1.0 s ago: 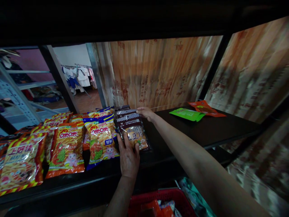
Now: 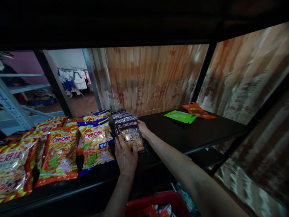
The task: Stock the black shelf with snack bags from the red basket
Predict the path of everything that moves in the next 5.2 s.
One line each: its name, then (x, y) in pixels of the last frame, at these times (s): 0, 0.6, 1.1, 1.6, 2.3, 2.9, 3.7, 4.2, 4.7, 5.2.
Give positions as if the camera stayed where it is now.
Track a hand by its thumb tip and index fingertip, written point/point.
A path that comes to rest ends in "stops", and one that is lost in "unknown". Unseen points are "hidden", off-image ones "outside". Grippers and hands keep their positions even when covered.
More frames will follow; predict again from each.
brown potato chip bag: (129, 135) (127, 135) (127, 136) (127, 137) (126, 140) (125, 140) (127, 139) (126, 142) (127, 147) (127, 147)
left hand: (132, 143)/(120, 136) (130, 143)/(118, 136) (131, 145)/(120, 136) (129, 144)/(119, 137) (130, 146)/(120, 137) (132, 149)/(124, 139) (130, 148)/(125, 137) (137, 163)/(134, 150) (144, 202)/(145, 182) (136, 183)/(132, 166)
right hand: (131, 122)/(132, 122) (130, 123)/(133, 124) (130, 124)/(133, 126) (131, 125)/(134, 127) unknown

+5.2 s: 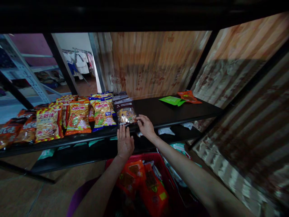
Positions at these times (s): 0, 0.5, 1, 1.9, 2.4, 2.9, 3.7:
left hand: (130, 137)/(128, 128) (128, 123)/(123, 115) (128, 113)/(119, 107) (125, 110)/(116, 105) (124, 107)/(116, 102) (124, 107)/(118, 103) (123, 109)/(118, 106)
right hand: (139, 121)/(136, 119) (134, 105)/(135, 107) (131, 104)/(132, 107) (131, 100)/(132, 104) (133, 100)/(133, 103) (132, 101)/(132, 104) (129, 112)/(133, 106)

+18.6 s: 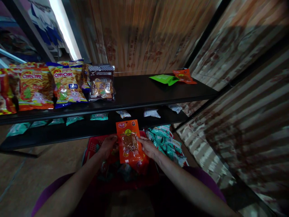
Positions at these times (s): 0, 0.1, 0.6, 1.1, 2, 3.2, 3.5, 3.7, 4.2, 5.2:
bunch of orange snack packets: (130, 143) (129, 141) (129, 142) (126, 138) (130, 138) (126, 146) (124, 137) (126, 140) (131, 144) (127, 136)
left hand: (120, 137)/(120, 138) (122, 139)/(122, 139) (122, 139)/(122, 140) (117, 135)/(117, 135) (128, 145)/(126, 140) (129, 137)/(127, 131) (123, 135)/(125, 132) (123, 136)/(124, 134) (127, 140)/(129, 139) (122, 134)/(125, 132)
right hand: (134, 137)/(134, 137) (134, 136)/(134, 137) (135, 136)/(134, 136) (134, 143)/(132, 138) (136, 147)/(134, 137) (134, 149)/(128, 139) (129, 159)/(124, 149) (138, 138)/(137, 131) (140, 135)/(138, 136) (138, 146)/(136, 141)

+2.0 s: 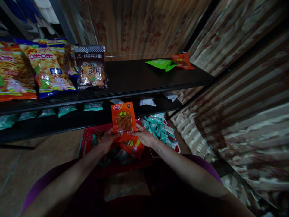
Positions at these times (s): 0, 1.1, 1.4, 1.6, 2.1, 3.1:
bunch of orange snack packets: (126, 127) (122, 135) (119, 126) (121, 129) (127, 133) (122, 126)
left hand: (123, 134)/(121, 129) (124, 126)/(122, 120) (118, 124)/(120, 122) (118, 126)/(120, 123) (122, 129)/(124, 128) (117, 123)/(120, 121)
right hand: (131, 136)/(129, 126) (129, 137)/(123, 128) (125, 147)/(120, 138) (133, 127)/(132, 120) (135, 123)/(133, 125) (133, 135)/(131, 130)

